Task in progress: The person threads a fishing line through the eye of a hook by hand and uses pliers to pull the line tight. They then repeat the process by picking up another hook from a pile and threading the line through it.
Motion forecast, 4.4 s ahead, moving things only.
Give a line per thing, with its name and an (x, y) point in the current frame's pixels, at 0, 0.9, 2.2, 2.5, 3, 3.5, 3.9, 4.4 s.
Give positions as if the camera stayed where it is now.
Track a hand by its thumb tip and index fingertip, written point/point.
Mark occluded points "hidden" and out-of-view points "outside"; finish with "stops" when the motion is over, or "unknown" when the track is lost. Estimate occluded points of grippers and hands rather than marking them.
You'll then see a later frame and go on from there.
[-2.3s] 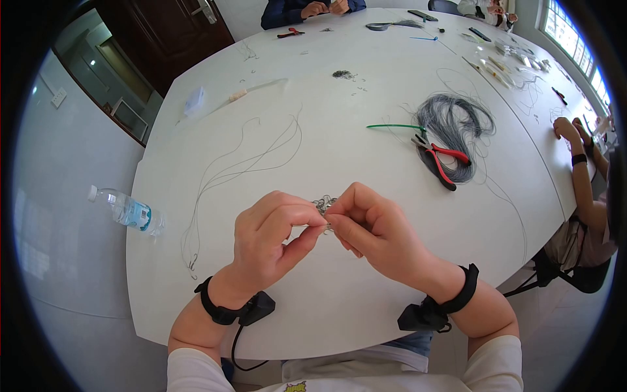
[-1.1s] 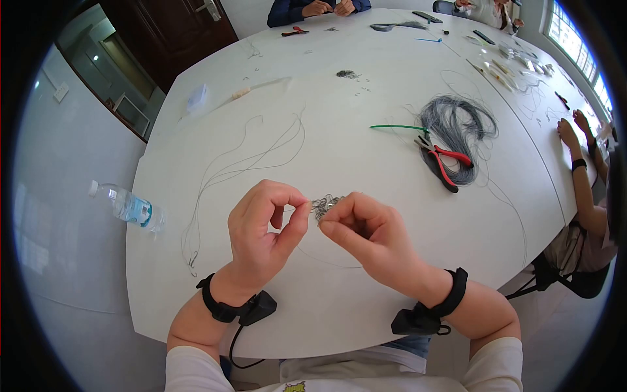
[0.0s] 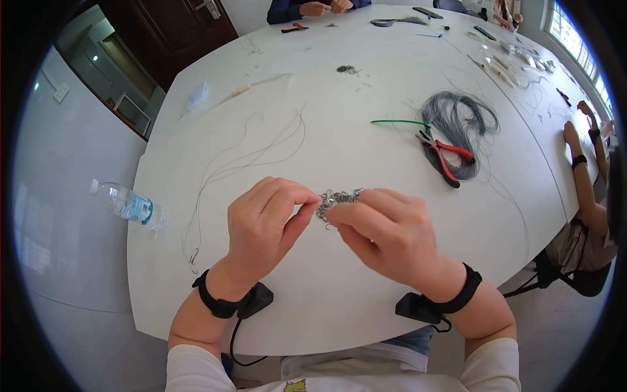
small metal fishing hook: (321, 201) (327, 209) (315, 198) (317, 198) (319, 198) (325, 207) (333, 221) (330, 224)
left hand: (309, 199)/(307, 201) (314, 207)/(313, 208) (309, 205)/(301, 206) (311, 204)/(305, 203) (312, 203)/(307, 203) (314, 208)/(311, 209) (320, 222)/(321, 220) (318, 216)/(318, 222)
right hand: (344, 219)/(347, 221) (350, 212)/(355, 210) (328, 216)/(327, 207) (331, 210)/(330, 210) (333, 217)/(335, 217) (347, 218)/(346, 215) (341, 209)/(343, 207) (335, 210)/(335, 210)

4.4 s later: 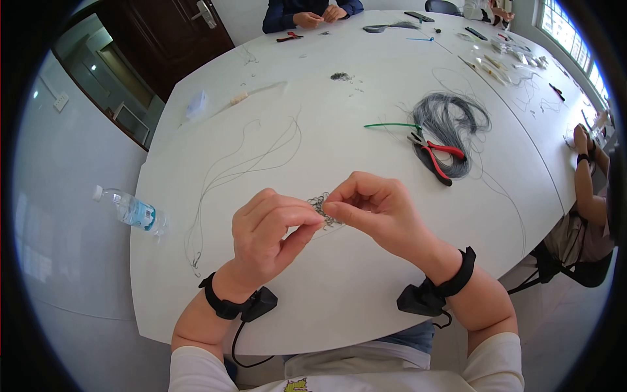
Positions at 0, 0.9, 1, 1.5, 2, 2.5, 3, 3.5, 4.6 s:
small metal fishing hook: (325, 221) (330, 215) (331, 216) (320, 201) (329, 212) (327, 211) (319, 201) (331, 213) (322, 204)
thin gray fishing line strand: (324, 208) (332, 201) (333, 197) (318, 218) (332, 206) (329, 201) (320, 224) (328, 200) (329, 217)
left hand: (313, 214)/(313, 219) (317, 217)/(318, 215) (317, 219)/(318, 217) (311, 209)/(312, 204) (316, 216)/(317, 213) (316, 217)/(316, 213) (312, 209)/(312, 204) (318, 216)/(320, 215) (312, 206)/(308, 208)
right hand: (329, 208)/(330, 209) (342, 203)/(345, 200) (340, 200)/(343, 196) (329, 221)/(331, 219) (343, 204)/(344, 206) (335, 205)/(336, 203) (334, 222)/(334, 225) (336, 201)/(337, 200) (328, 206)/(328, 214)

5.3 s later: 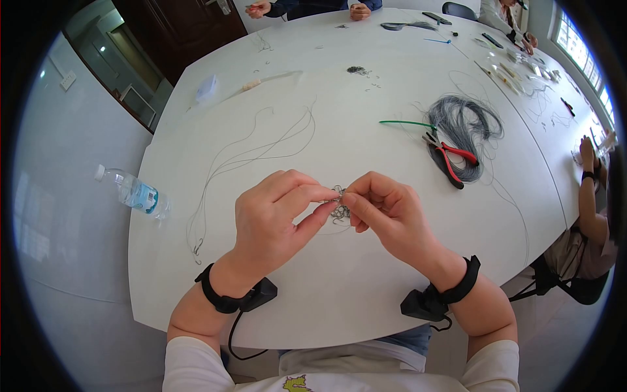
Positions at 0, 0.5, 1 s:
left hand: (329, 202)/(332, 195) (326, 206)/(323, 203) (321, 199)/(317, 200)

